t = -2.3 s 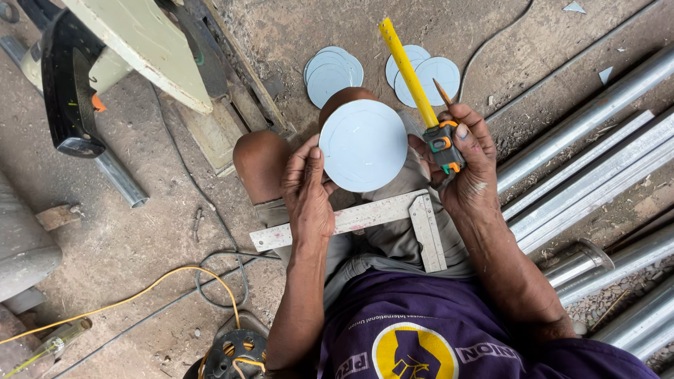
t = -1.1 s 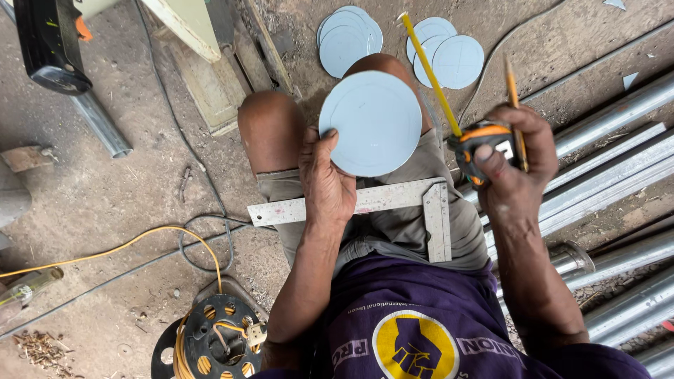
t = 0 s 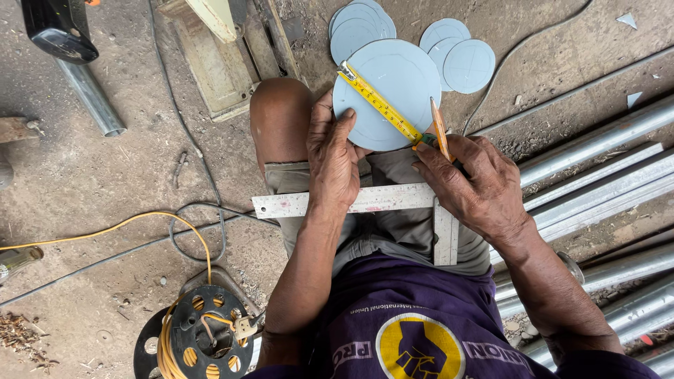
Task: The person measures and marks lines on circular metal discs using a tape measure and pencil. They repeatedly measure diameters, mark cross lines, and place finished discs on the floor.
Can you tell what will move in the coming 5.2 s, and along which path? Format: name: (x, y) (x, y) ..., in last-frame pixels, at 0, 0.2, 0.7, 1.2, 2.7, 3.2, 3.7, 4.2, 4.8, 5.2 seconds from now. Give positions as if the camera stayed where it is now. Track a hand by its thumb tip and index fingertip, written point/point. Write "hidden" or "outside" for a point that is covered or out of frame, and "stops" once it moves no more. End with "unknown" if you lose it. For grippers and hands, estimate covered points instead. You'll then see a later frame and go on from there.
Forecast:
light blue metal disc: (386, 95) (384, 94) (384, 93) (384, 90) (375, 86) (374, 88) (371, 89) (371, 90) (364, 93) (361, 93)
orange and black tape measure with yellow blade: (429, 143) (425, 142) (427, 150) (426, 149) (413, 160) (409, 161) (408, 160) (411, 160) (421, 154) (413, 155)
orange pencil: (440, 132) (437, 131) (459, 129) (455, 131) (451, 140) (442, 140) (436, 142) (438, 140) (452, 133) (444, 134)
left hand: (351, 112)/(348, 89) (346, 109)/(344, 89) (357, 102)/(354, 92) (369, 118)/(364, 107) (383, 121)/(365, 102) (379, 117)/(359, 97) (377, 122)/(354, 100) (378, 123)/(355, 93) (367, 125)/(341, 99) (363, 123)/(344, 102)
right hand: (423, 168)/(421, 147) (421, 167)/(419, 147) (423, 172)/(435, 146) (422, 173)/(432, 149) (405, 184)/(428, 155) (406, 186)/(423, 154) (406, 188)/(420, 157) (409, 189)/(422, 156) (420, 178)/(434, 151) (413, 183)/(426, 151)

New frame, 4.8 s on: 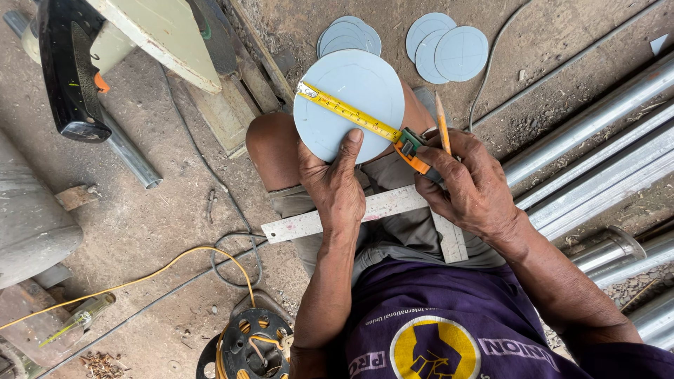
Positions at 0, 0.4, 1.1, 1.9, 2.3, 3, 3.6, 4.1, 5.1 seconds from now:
light blue metal disc: (349, 106) (347, 106) (358, 101) (364, 95) (363, 95) (360, 97) (351, 104) (350, 108) (355, 111)
orange and black tape measure with yellow blade: (415, 153) (408, 155) (419, 154) (420, 154) (419, 156) (413, 162) (404, 165) (399, 165) (414, 184)
orange pencil: (442, 126) (435, 128) (444, 125) (459, 124) (494, 113) (487, 135) (447, 207) (440, 205) (381, 124)
left hand: (357, 136)/(329, 116) (353, 134)/(334, 118) (385, 132)/(368, 119) (388, 126)/(372, 112) (386, 125)/(369, 111) (381, 130)/(368, 116) (375, 137)/(367, 127) (375, 142)/(369, 136) (384, 142)/(374, 133)
right hand: (422, 176)/(424, 148) (417, 182)/(418, 150) (422, 176)/(425, 146) (419, 187)/(438, 144) (439, 188)/(470, 133) (455, 160)/(464, 125) (420, 184)/(417, 174) (417, 183)/(410, 173) (376, 144)/(372, 118)

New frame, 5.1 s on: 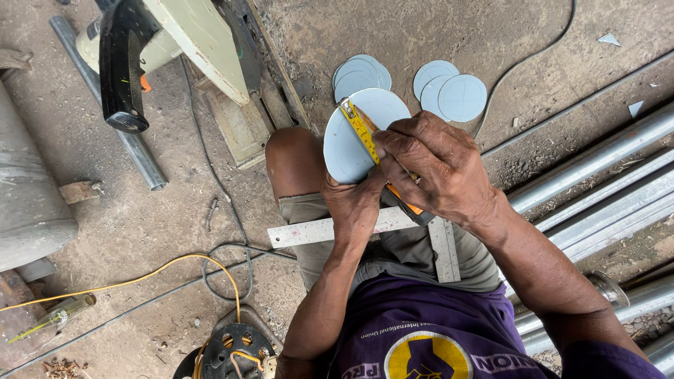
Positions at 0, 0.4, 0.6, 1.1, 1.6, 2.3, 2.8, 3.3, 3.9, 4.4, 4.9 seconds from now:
light blue metal disc: (363, 135) (366, 132) (367, 133) (368, 133) (372, 135) (375, 121) (359, 117) (356, 120) (371, 127) (372, 135) (369, 134)
orange and black tape measure with yellow blade: (412, 206) (402, 200) (397, 185) (402, 195) (413, 202) (462, 173) (494, 160) (497, 160) (475, 176) (433, 186) (430, 188)
orange pencil: (388, 145) (391, 155) (407, 181) (433, 210) (425, 150) (490, 155) (522, 145) (525, 145) (503, 158) (445, 159) (445, 164)
left hand: (388, 166)/(379, 156) (382, 166)/(379, 157) (383, 165)/(379, 159) (383, 167)/(379, 164) (386, 167)/(384, 160) (355, 151)/(352, 134) (299, 142)/(345, 126) (292, 143)/(337, 118) (348, 155)/(343, 130) (359, 157)/(345, 131) (325, 141)/(338, 132)
right hand: (381, 163)/(380, 139) (392, 180)/(387, 163) (413, 206)/(407, 183) (421, 213)/(415, 191) (422, 194)/(425, 180) (452, 192)/(490, 164) (485, 179)/(521, 151) (487, 176)/(523, 151) (461, 196)/(493, 169) (425, 206)/(443, 173) (424, 208)/(440, 173)

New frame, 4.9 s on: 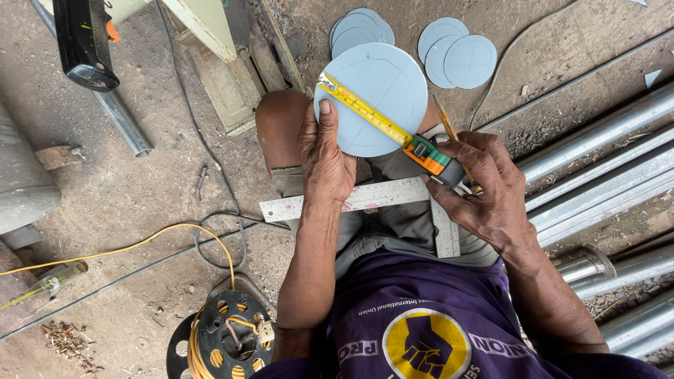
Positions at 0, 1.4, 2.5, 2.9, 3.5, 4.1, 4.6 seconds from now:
left hand: (323, 107)/(338, 97) (309, 112)/(321, 94) (377, 119)/(376, 102) (389, 130)/(382, 112) (388, 129)/(376, 111) (393, 125)/(382, 111) (393, 126)/(381, 110)
right hand: (427, 182)/(447, 145) (420, 177)/(439, 144) (436, 170)/(454, 139) (433, 169)/(453, 138) (430, 174)/(449, 139) stops

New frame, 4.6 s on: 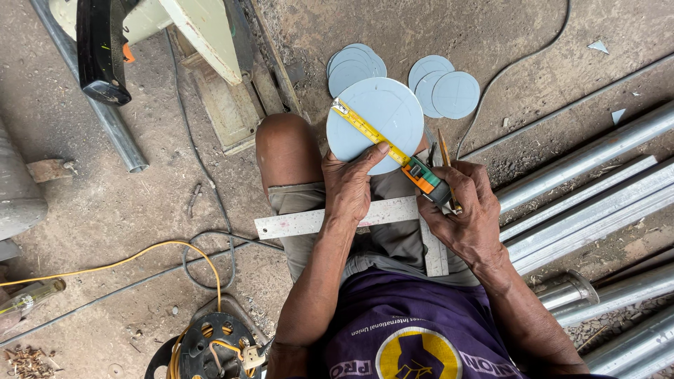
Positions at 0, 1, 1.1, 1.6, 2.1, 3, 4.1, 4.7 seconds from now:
orange pencil: (447, 162) (449, 162) (449, 162) (451, 156) (449, 159) (443, 163) (428, 179) (427, 175)
right hand: (420, 198)/(438, 168) (423, 197)/(442, 168) (422, 198)/(441, 168) (425, 193)/(444, 166) (422, 196)/(442, 168) (416, 206)/(438, 173) (430, 197)/(428, 185) (436, 205)/(437, 193)

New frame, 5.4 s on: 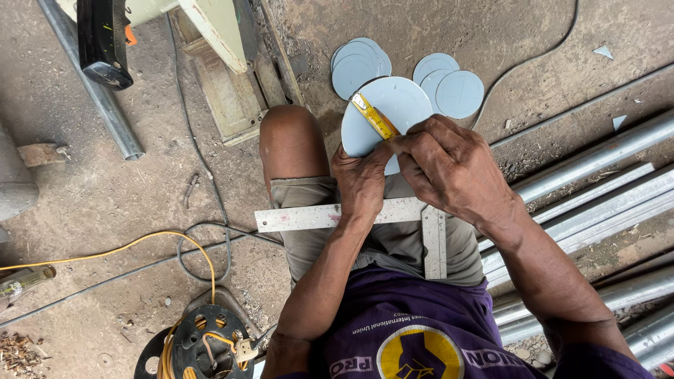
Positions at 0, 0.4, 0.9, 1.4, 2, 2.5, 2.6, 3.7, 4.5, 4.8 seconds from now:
light blue metal disc: (386, 121) (386, 123) (385, 124) (380, 124) (379, 127) (386, 127) (389, 128) (406, 19) (415, 101) (408, 96)
orange and black tape measure with yellow blade: (392, 135) (396, 141) (415, 169) (425, 183) (457, 180) (499, 154) (495, 153) (509, 177) (488, 196) (487, 189)
orange pencil: (390, 128) (394, 131) (418, 140) (440, 149) (473, 141) (520, 112) (534, 114) (548, 151) (519, 176) (517, 169)
left hand: (394, 143)/(389, 138) (391, 143)/(386, 137) (393, 143)/(387, 139) (386, 143)/(378, 135) (363, 140)/(368, 141) (329, 139)/(353, 143) (329, 141)/(356, 139) outside (415, 72)/(404, 58) (367, 93)/(329, 58)
right hand: (401, 162)/(400, 147) (407, 157)/(408, 144) (424, 178)/(439, 167) (409, 212)/(436, 165) (451, 185)/(469, 176) (525, 143)/(520, 133) (523, 145)/(517, 135) (517, 172)/(519, 165) (500, 192)/(499, 187) (497, 186)/(500, 180)

